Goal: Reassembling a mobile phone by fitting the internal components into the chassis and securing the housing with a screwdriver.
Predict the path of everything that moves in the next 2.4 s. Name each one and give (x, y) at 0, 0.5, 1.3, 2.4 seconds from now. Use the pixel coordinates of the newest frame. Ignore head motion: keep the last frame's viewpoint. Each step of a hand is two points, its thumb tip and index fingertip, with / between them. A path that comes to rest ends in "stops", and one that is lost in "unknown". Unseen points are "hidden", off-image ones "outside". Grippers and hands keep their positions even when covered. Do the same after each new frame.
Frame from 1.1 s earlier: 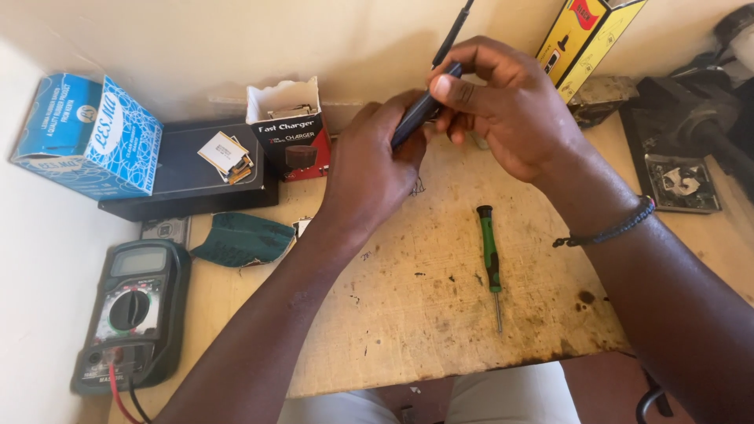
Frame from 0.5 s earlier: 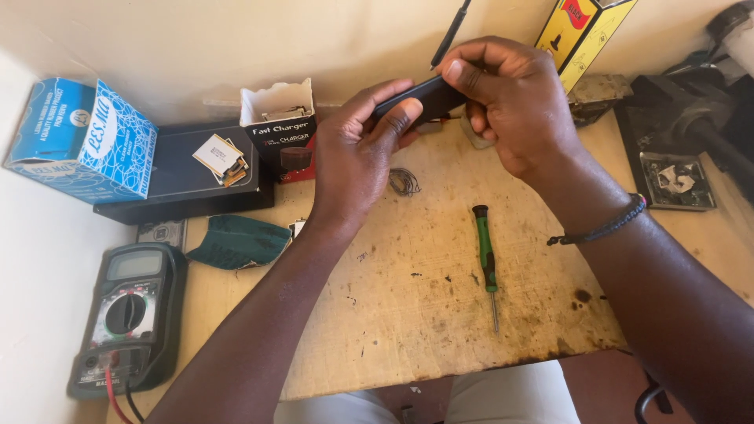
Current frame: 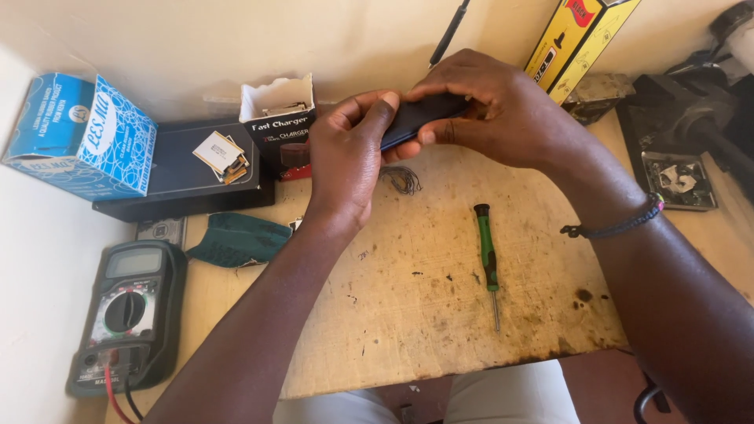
dark blue mobile phone: (418, 117) (436, 127) (417, 177) (419, 181)
left hand: (392, 97)/(401, 101) (383, 96)/(382, 89) (374, 213)/(354, 198) (355, 75)/(392, 138)
right hand: (420, 136)/(406, 97) (444, 126)/(443, 132) (443, 194)/(438, 166) (454, 74)/(467, 136)

